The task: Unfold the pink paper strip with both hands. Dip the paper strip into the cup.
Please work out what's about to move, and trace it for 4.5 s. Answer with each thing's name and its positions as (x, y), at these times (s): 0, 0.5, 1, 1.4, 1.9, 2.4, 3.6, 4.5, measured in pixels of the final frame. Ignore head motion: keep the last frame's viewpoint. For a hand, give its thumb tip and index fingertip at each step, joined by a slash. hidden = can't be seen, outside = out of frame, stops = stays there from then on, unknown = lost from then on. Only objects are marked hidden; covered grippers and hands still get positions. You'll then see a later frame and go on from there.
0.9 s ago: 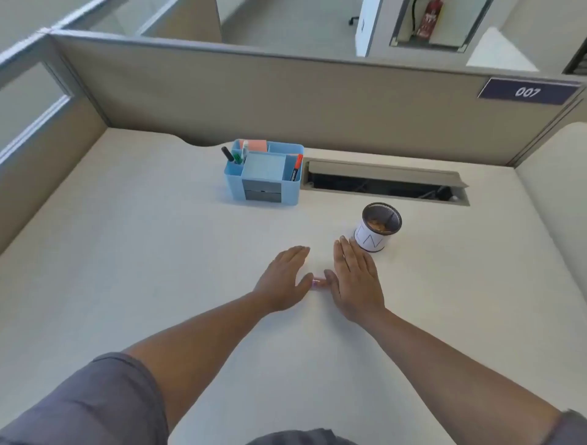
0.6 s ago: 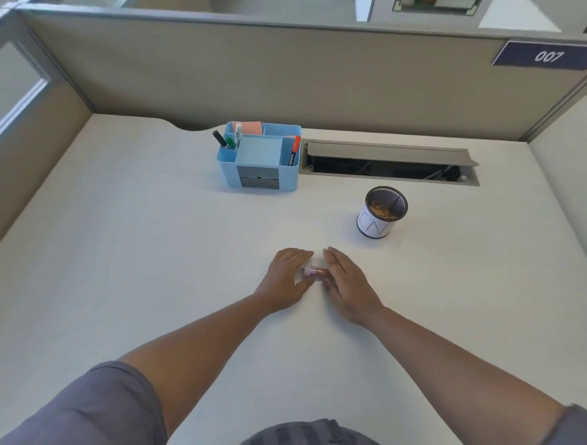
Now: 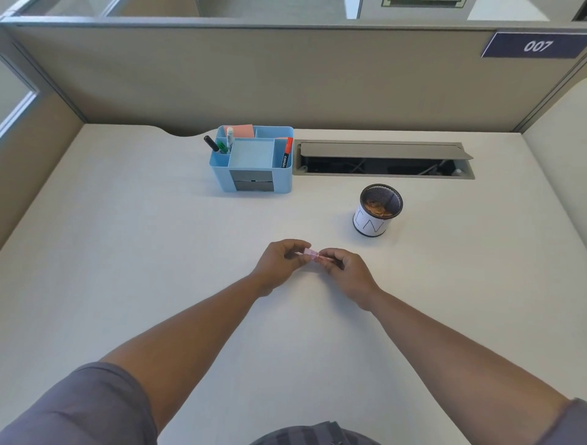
pink paper strip: (315, 255) (318, 255) (316, 252) (318, 250) (318, 250) (320, 250) (401, 206) (400, 198)
left hand: (310, 257)/(309, 249) (314, 255)/(313, 248) (308, 250)/(310, 242) (309, 250)/(310, 243) (307, 246)/(311, 238) (309, 237)/(313, 234) (321, 237)/(321, 235) (321, 235)/(321, 235)
right hand: (319, 261)/(317, 258) (322, 262)/(319, 255) (323, 263)/(320, 255) (323, 263)/(321, 256) (322, 265)/(320, 259) (322, 264)/(321, 258) (402, 214)/(402, 211) (398, 200)/(397, 193)

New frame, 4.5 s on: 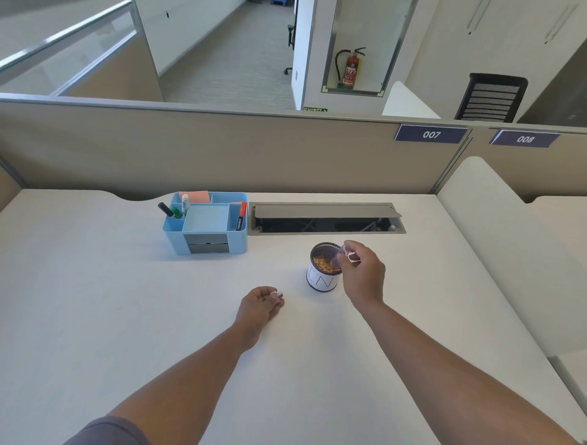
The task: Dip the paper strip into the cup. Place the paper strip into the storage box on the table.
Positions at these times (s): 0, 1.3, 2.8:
pink paper strip: (343, 256) (292, 284) (247, 295)
left hand: (276, 294)/(277, 294) (270, 288)/(271, 279) (234, 284)/(239, 278)
right hand: (343, 257)/(341, 251) (305, 288)/(308, 280) (252, 305)/(252, 298)

